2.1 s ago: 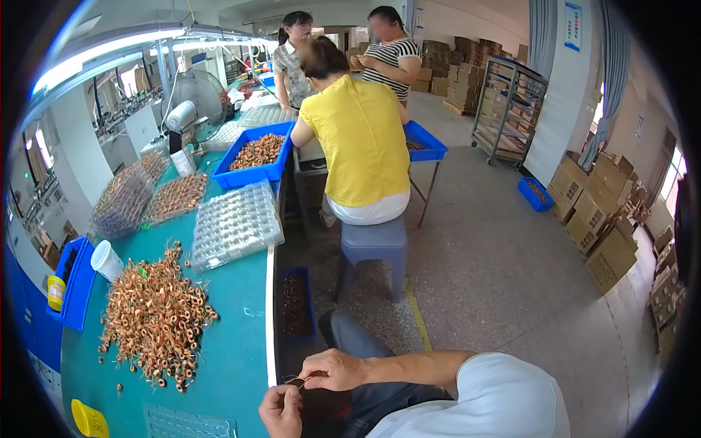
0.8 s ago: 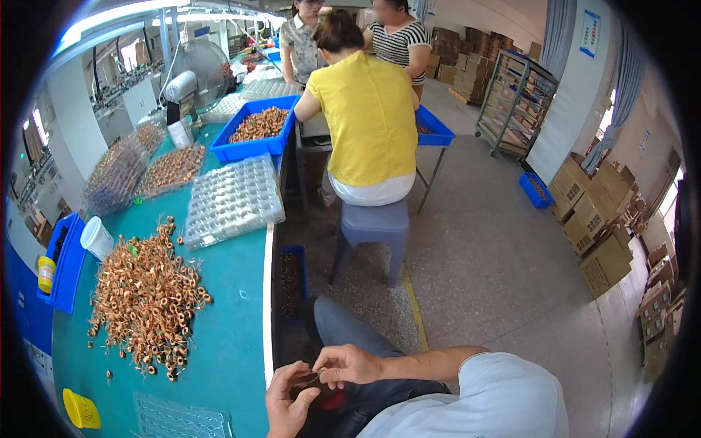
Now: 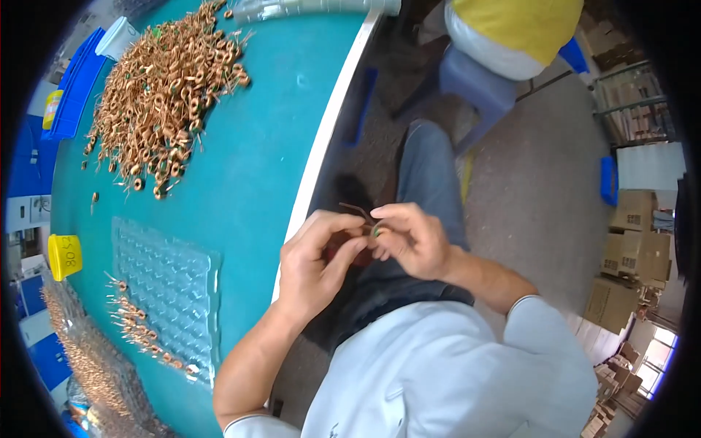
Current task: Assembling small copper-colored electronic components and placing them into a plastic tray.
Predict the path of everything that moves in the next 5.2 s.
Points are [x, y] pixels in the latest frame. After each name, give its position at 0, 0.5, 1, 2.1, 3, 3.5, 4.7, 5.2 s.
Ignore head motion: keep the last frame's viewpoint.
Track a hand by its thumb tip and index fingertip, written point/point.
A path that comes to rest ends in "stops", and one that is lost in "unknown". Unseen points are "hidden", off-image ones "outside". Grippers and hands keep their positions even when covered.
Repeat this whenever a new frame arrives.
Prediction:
copper-wound ring coil with wire leads: [377, 230] [365, 240] [374, 247] [365, 238] [163, 263] [148, 280] stops
left hand: [360, 238]/[357, 225] [348, 244]/[349, 240] [352, 251]/[342, 241] [368, 257]/[366, 253] [348, 247]/[344, 234] [371, 225]/[376, 214] [326, 197]/[332, 199] [325, 209]/[322, 202]
right hand: [380, 237]/[376, 213] [358, 253]/[359, 233] [362, 264]/[366, 243] [374, 230]/[372, 232] [141, 277]/[148, 273] [132, 260]/[133, 250] [351, 206]/[341, 201] [354, 202]/[348, 192]

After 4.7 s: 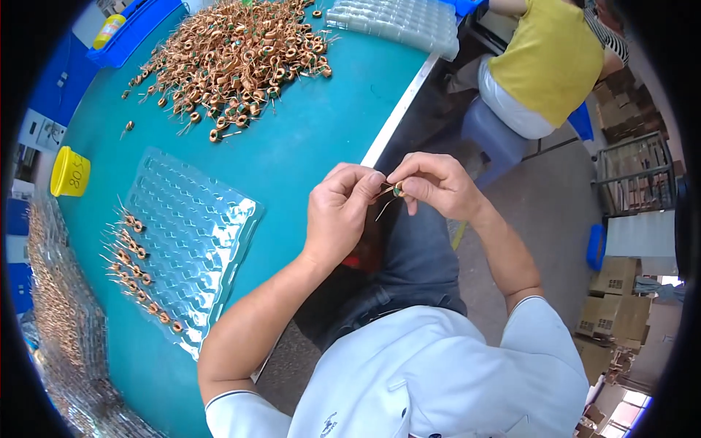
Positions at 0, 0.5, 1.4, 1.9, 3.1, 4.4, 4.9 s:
copper-wound ring coil with wire leads: [399, 189] [402, 182] [409, 198] [423, 185] [420, 211] [421, 216] [390, 195]
left hand: [379, 176]/[380, 182] [379, 185]/[374, 179] [389, 185]/[388, 191] [398, 189]/[398, 169] [404, 190]/[396, 192] [420, 217]/[422, 218] [395, 196]/[400, 186]
right hand: [402, 188]/[392, 183] [399, 190]/[397, 179] [408, 202]/[412, 190] [437, 178]/[418, 177] [414, 220]/[417, 207] [432, 193]/[430, 196] [400, 187]/[397, 189]

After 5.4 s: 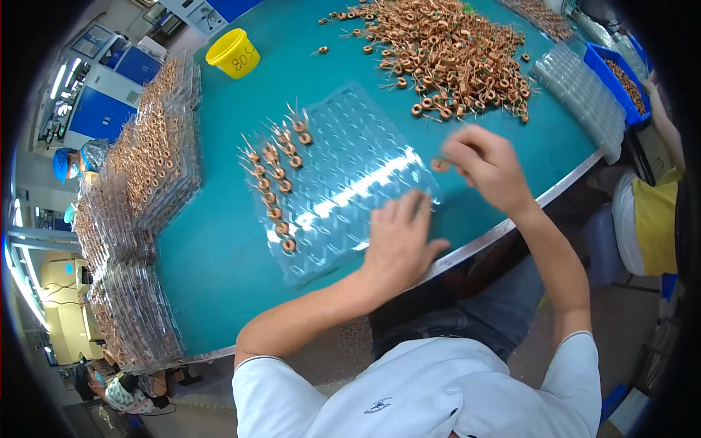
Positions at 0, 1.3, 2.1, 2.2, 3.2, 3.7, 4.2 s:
copper-wound ring coil with wire leads: [440, 165] [342, 118] stops
copper-wound ring coil with wire leads: hidden [474, 134] [536, 225] [542, 228] [526, 249] [523, 254] [536, 263]
left hand: [440, 245]/[429, 199] [457, 215]/[435, 171] [511, 230]/[498, 200] [514, 235]/[507, 218] [512, 247]/[510, 243] [508, 251]/[502, 246] [519, 264]/[526, 255]
right hand: [451, 146]/[449, 155] [469, 147]/[464, 118] [523, 236]/[536, 218] [530, 239]/[544, 219] [514, 256]/[531, 244] [515, 259]/[527, 252] [541, 254]/[533, 263]

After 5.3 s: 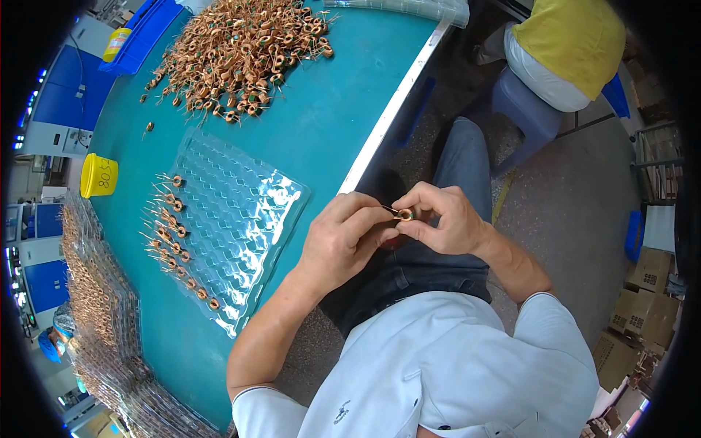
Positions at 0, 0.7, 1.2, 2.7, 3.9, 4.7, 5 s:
copper-wound ring coil with wire leads: [404, 215] [405, 228] [412, 218] [406, 226] [416, 216] [390, 223] [349, 209]
left hand: [387, 227]/[389, 214] [383, 239]/[386, 232] [399, 227]/[394, 218] [389, 221]/[383, 215] [415, 235]/[407, 210] [391, 237]/[390, 232] [349, 226]/[353, 220]
right hand: [400, 227]/[401, 208] [404, 238]/[404, 225] [408, 230]/[407, 216] [400, 237]/[404, 219] [408, 233]/[417, 209] [385, 216]/[384, 213] [338, 176]/[338, 171]

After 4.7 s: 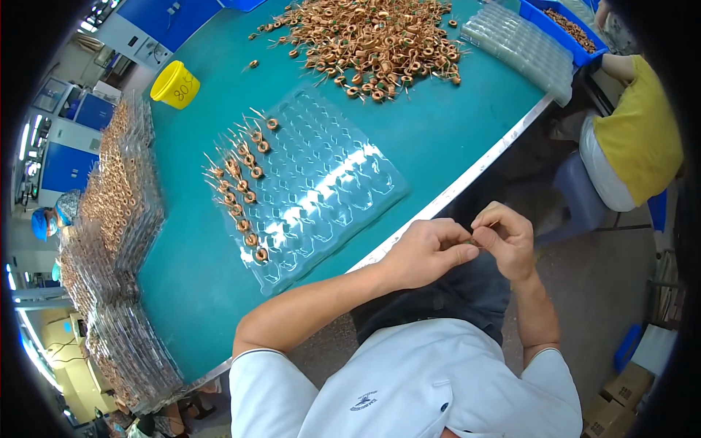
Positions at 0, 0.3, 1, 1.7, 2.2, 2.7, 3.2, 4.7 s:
copper-wound ring coil with wire leads: [473, 240] [455, 214] [264, 131] [275, 130] stops
copper-wound ring coil with wire leads: hidden hidden hidden [437, 95] [456, 179] [477, 198] [481, 201] [498, 219]
left hand: [473, 251]/[469, 248] [451, 228]/[450, 225] [268, 129]/[264, 131] [399, 219]/[400, 182] [448, 169]/[442, 172] [467, 187]/[463, 199] [467, 188]/[464, 200] [486, 218]/[479, 201]
right hand: [476, 231]/[476, 229] [461, 184]/[461, 180] [361, 104]/[354, 101] [432, 90]/[430, 87] [457, 179]/[455, 174] [476, 204]/[472, 194] [478, 207]/[481, 194] [495, 229]/[499, 216]

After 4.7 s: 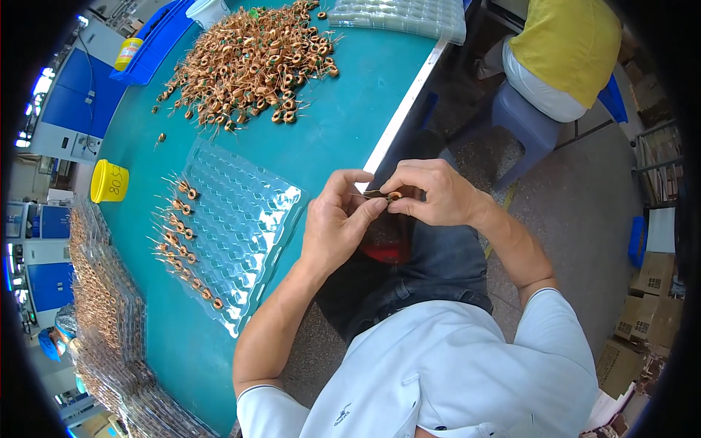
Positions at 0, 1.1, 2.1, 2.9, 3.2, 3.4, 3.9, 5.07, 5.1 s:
copper-wound ring coil with wire leads: [393, 196] [404, 191] [402, 212] [391, 208] [387, 208] [380, 208] [237, 230] [185, 244] [185, 244]
copper-wound ring coil with wire leads: hidden hidden hidden hidden hidden hidden [267, 119] [343, 179] [346, 181]
left hand: [380, 200]/[368, 186] [375, 200]/[375, 183] [375, 203]/[371, 203] [393, 211]/[395, 199] [393, 214]/[394, 207] [387, 211]/[389, 210] [262, 222]/[246, 206] [317, 180]/[321, 183] [321, 183]/[326, 187]
right hand: [393, 207]/[392, 193] [411, 173]/[394, 191] [397, 222]/[398, 204] [399, 194]/[386, 181] [388, 191]/[384, 186] [377, 189]/[381, 185] [274, 125]/[272, 112] [346, 177]/[332, 174] [349, 181]/[337, 177]

